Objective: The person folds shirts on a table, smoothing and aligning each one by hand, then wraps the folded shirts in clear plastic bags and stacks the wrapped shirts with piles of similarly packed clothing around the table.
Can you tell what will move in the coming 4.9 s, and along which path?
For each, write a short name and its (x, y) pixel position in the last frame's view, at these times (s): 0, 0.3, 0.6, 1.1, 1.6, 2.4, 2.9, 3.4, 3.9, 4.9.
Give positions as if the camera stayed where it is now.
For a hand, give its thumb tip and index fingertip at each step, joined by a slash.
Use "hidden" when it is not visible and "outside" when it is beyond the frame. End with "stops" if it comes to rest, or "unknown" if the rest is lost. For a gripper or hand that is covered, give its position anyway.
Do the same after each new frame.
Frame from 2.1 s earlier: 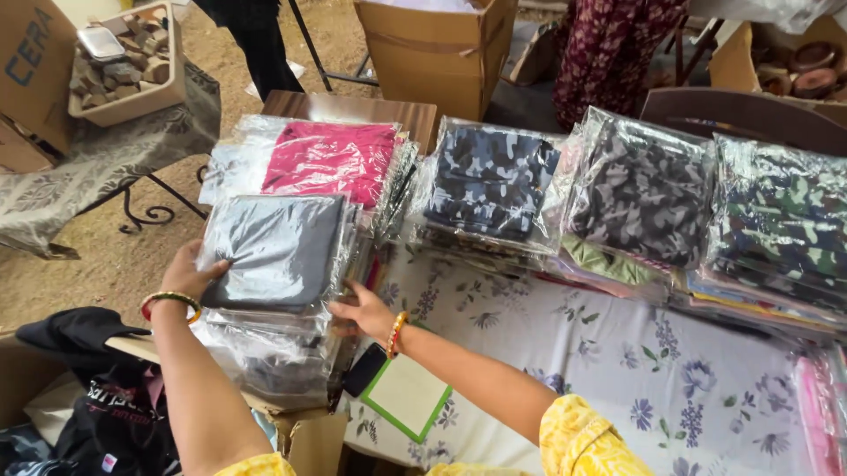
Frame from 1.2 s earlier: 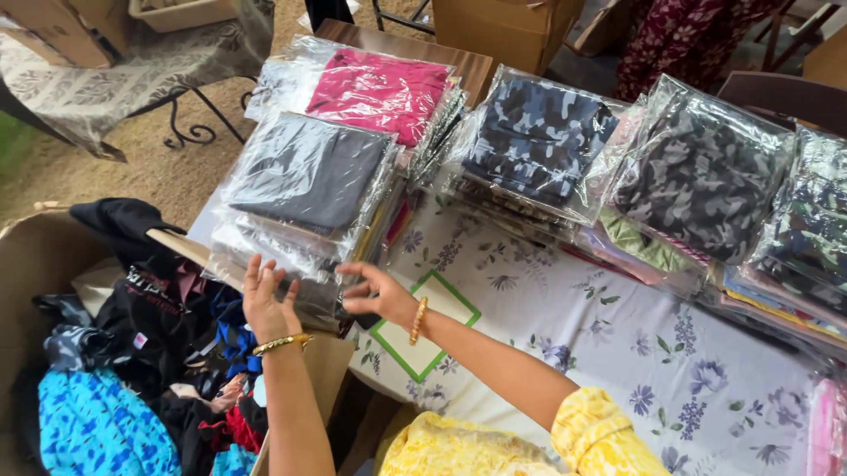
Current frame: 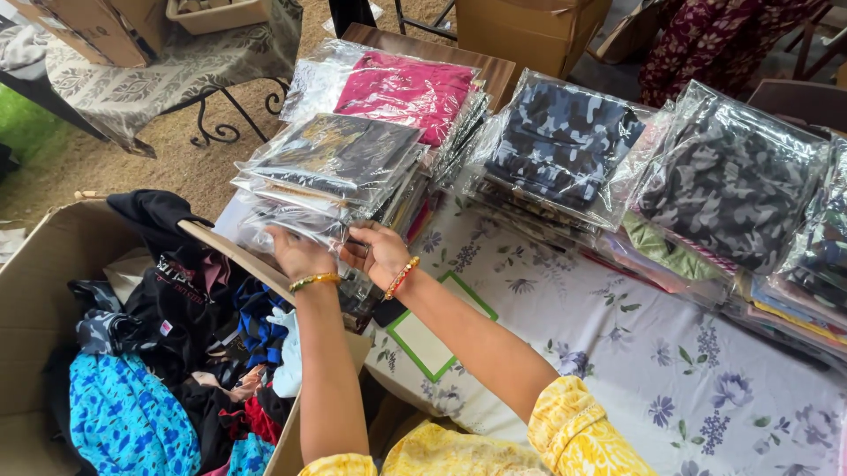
dark grey shirt in clear plastic bag: (333, 155) (337, 152) (338, 153) (349, 148) (353, 152) (338, 182) (332, 176) stops
stack of plastic-wrapped shirts: (320, 216) (321, 216) (323, 217) (327, 214) (330, 227) (343, 234) stops
blue and black striped shirt: (259, 328) (259, 328) (259, 328) (259, 328) (259, 328) (259, 328) (259, 328) (271, 297) (195, 296) (683, 432)
left hand: (265, 228)/(293, 209) (272, 243)/(255, 247) (271, 228)/(256, 220) (251, 193)/(261, 201) (269, 212)/(218, 196) (266, 195)/(234, 178) (202, 316)/(179, 310) (292, 308)/(279, 298) (96, 325)/(112, 296) (586, 385)/(593, 378)
right hand: (354, 231)/(354, 227) (358, 231)/(356, 227) (358, 230)/(356, 226) (363, 236)/(363, 235) (368, 248)/(368, 245) (379, 225)/(399, 202) (515, 301)/(526, 278) (563, 362)/(576, 343) (557, 363)/(565, 341) outside/(700, 461)

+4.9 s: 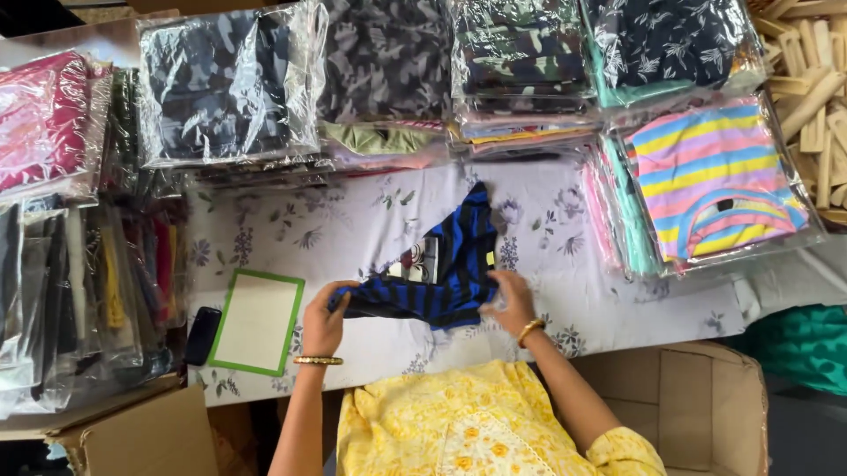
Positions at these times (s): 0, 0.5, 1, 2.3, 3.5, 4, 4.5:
blue and black striped shirt: (430, 278) (437, 264) (432, 242) (419, 254) (411, 247) (418, 271) (427, 267)
left hand: (349, 293)/(352, 283) (298, 299)/(293, 298) (338, 202)/(320, 189) (339, 328)/(331, 297) (346, 305)/(326, 303) (342, 342)/(323, 331) (341, 249)/(335, 233)
right hand: (485, 303)/(493, 273) (545, 260)/(540, 254) (522, 199)/(526, 187) (537, 316)/(527, 309) (500, 277)/(515, 271) (512, 314)/(523, 304) (502, 222)/(505, 205)

